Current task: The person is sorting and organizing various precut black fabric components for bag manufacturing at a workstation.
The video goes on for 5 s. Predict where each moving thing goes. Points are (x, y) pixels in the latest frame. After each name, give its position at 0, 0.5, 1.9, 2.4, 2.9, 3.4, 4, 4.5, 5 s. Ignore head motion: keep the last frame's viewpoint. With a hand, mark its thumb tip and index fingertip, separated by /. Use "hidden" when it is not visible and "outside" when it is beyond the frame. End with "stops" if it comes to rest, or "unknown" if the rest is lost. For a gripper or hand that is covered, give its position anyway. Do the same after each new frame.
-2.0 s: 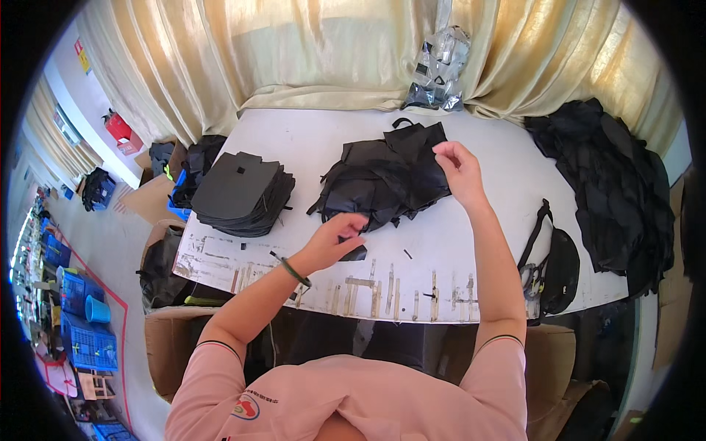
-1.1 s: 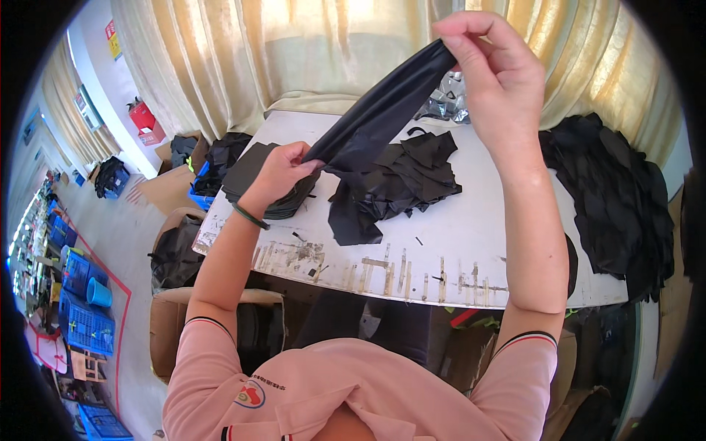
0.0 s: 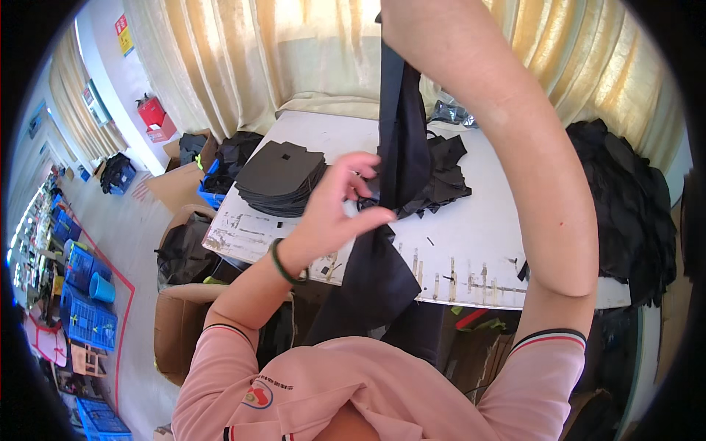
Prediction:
long black fabric piece with strap: (399, 154) (399, 127) (381, 247) (361, 274) (353, 268) (355, 262) (349, 262) (362, 265) (303, 245)
dark gray panel with square hole: (278, 169) (278, 169) (278, 169) (278, 169) (278, 169) (278, 169) (277, 165) (343, 194) (367, 254)
left hand: (386, 198)/(378, 174) (356, 206)/(354, 195) (254, 255)/(256, 254) (288, 243)/(275, 241) (270, 231)/(267, 229) (309, 218)/(310, 205) (284, 195)/(281, 180) (306, 222)/(312, 209) (363, 243)/(358, 238)
right hand: (404, 6)/outside outside (521, 212)/(520, 218) (461, 257)/(465, 252) (400, 301)/(395, 266) (384, 249)/(385, 217) (365, 243)/(363, 241) (372, 215)/(374, 215) (372, 236)/(368, 237)

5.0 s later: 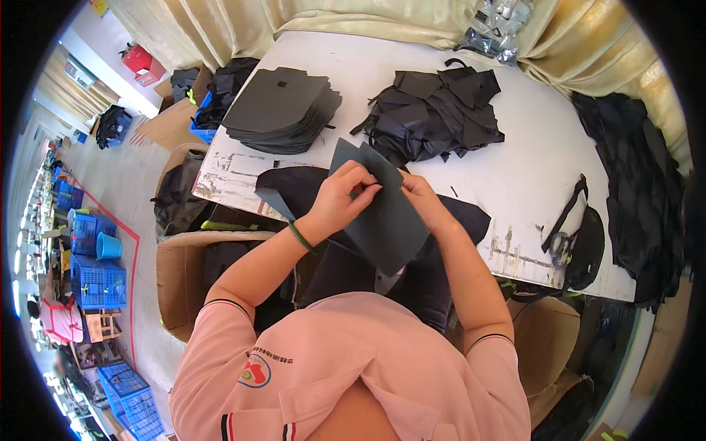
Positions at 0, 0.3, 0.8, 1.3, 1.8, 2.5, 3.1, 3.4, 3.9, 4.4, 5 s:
long black fabric piece with strap: (303, 193) (298, 189) (333, 213) (345, 219) stops
dark gray panel with square hole: (381, 209) (399, 212) (424, 229) (424, 228) (421, 231) (432, 228) stops
long black fabric piece with strap: hidden hidden hidden hidden hidden hidden (448, 112) (462, 97) (447, 121) (449, 74) (376, 37)
left hand: (377, 192)/(370, 186) (382, 183)/(375, 182) (220, 161)/(222, 165) (418, 205)/(423, 195) (419, 214)/(433, 210) (396, 165)/(410, 149) (407, 139)/(412, 124) (451, 110)/(443, 75) (418, 136)/(418, 127) (435, 69)/(432, 49) outside
right hand: (388, 184)/(383, 184) (408, 205)/(397, 191) (442, 218)/(445, 194) (444, 218)/(446, 193) (444, 220)/(448, 198) (435, 219)/(440, 192) (472, 127)/(475, 122) (457, 74)/(467, 77) (468, 139)/(478, 136) outside (436, 1)/outside

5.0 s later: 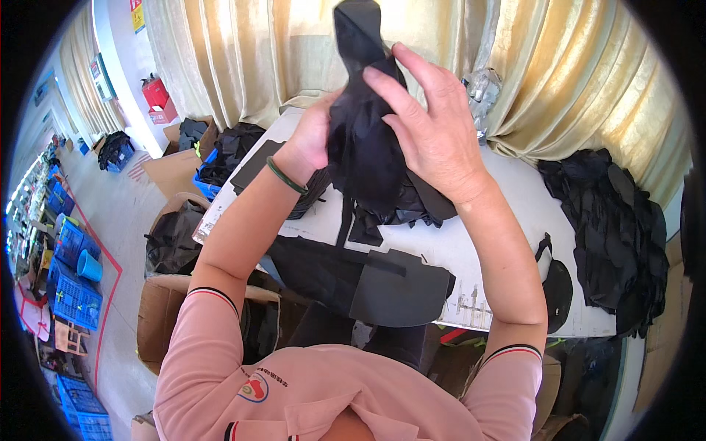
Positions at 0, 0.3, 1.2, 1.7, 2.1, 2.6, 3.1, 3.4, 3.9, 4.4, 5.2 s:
long black fabric piece with strap: (366, 132) (380, 153) (401, 181) (339, 305) (353, 283) (356, 281) (348, 279) (344, 276) (344, 276) (339, 270) (353, 282)
left hand: (350, 91)/(379, 86) (368, 128)/(388, 134) (300, 207)/(294, 202) (236, 249)/(228, 246) (278, 240)/(272, 235) (278, 237)/(272, 234) (260, 239)/(257, 234) (246, 225)/(242, 228) (265, 247)/(266, 250) (264, 205)/(251, 210) (317, 226)/(321, 192)
right hand: (405, 110)/(376, 74) (409, 117)/(396, 100) (521, 160)/(528, 156) (463, 310)/(471, 304) (445, 287)/(452, 280) (460, 282)/(467, 274) (381, 316)/(383, 282) (381, 318)/(384, 282) unknown

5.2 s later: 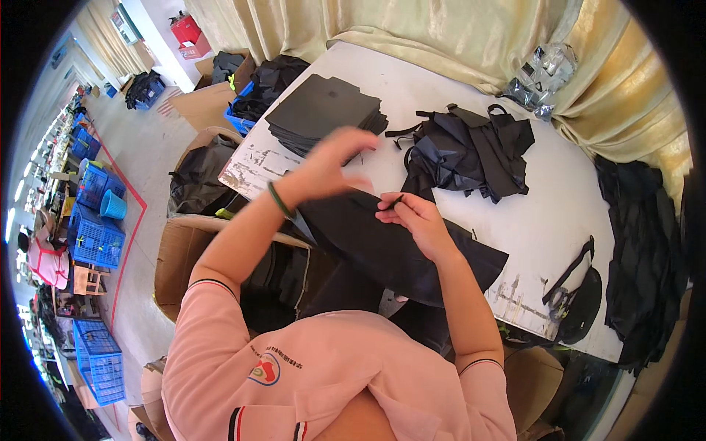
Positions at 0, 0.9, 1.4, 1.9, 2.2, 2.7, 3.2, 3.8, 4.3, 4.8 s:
long black fabric piece with strap: (395, 248) (383, 239) (404, 249) (404, 251) (453, 277) (477, 284) (370, 233) (372, 246) (395, 241) (361, 235)
dark gray panel with square hole: (323, 107) (320, 104) (386, 143) (399, 183) (411, 220) (418, 219) (438, 259) (424, 259) (424, 261) (432, 262)
left hand: (365, 182)/(374, 143) (316, 134)/(323, 120) (324, 169)/(339, 149) (336, 197)/(356, 180) (385, 217)/(400, 187) (408, 195)/(409, 188) (284, 152)/(284, 157) (395, 236)/(386, 222) (358, 175)/(342, 177) (321, 189)/(313, 184)
right hand: (393, 206)/(384, 204) (381, 208)/(379, 207) (419, 163)/(421, 168) (424, 183)/(425, 185) (413, 195)/(412, 188) (434, 220)/(421, 203) (458, 236)/(453, 216) (440, 242)/(446, 221) (438, 241)/(445, 220) (447, 245)/(453, 223)

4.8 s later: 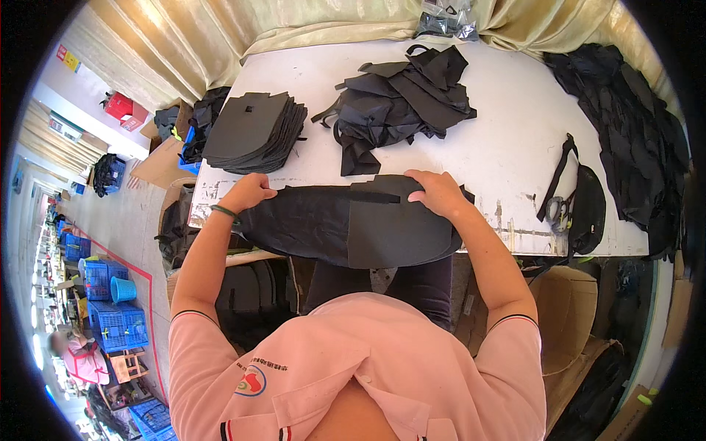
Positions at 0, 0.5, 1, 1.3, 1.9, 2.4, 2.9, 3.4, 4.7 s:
long black fabric piece with strap: (314, 223) (300, 216) stops
long black fabric piece with strap: hidden hidden hidden hidden hidden (423, 100) (425, 93) (407, 82) (326, 123)
left hand: (274, 195)/(266, 194) (391, 191)/(398, 175) (389, 201)/(413, 188) (390, 201)/(416, 182) (398, 236)/(408, 195) unknown
right hand: (413, 200)/(410, 176) (413, 203)/(407, 171) (415, 202)/(408, 168) (413, 203)/(408, 170) (422, 206)/(422, 176) (422, 202)/(425, 178) (444, 123)/(447, 117) (386, 42)/(392, 42) (427, 147)/(441, 145)

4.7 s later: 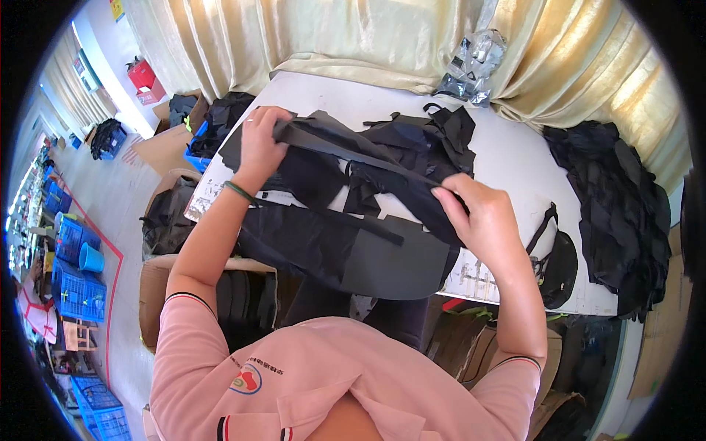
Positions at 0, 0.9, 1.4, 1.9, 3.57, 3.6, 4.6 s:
long black fabric piece with strap: (359, 157) (341, 251) (344, 251) (342, 254) (336, 253) (336, 249) (346, 252)
dark gray panel with square hole: (234, 149) (234, 149) (234, 149) (234, 149) (234, 149) (234, 149) (328, 181)
left hand: (281, 136)/(286, 119) (268, 210)/(256, 204) (270, 208)/(258, 203) (257, 203)/(252, 201) (312, 200)/(313, 178) (308, 189)/(308, 165) (280, 204)/(294, 186)
right hand: (440, 195)/(451, 196) (427, 249)/(430, 245) (432, 253)/(435, 243) unknown

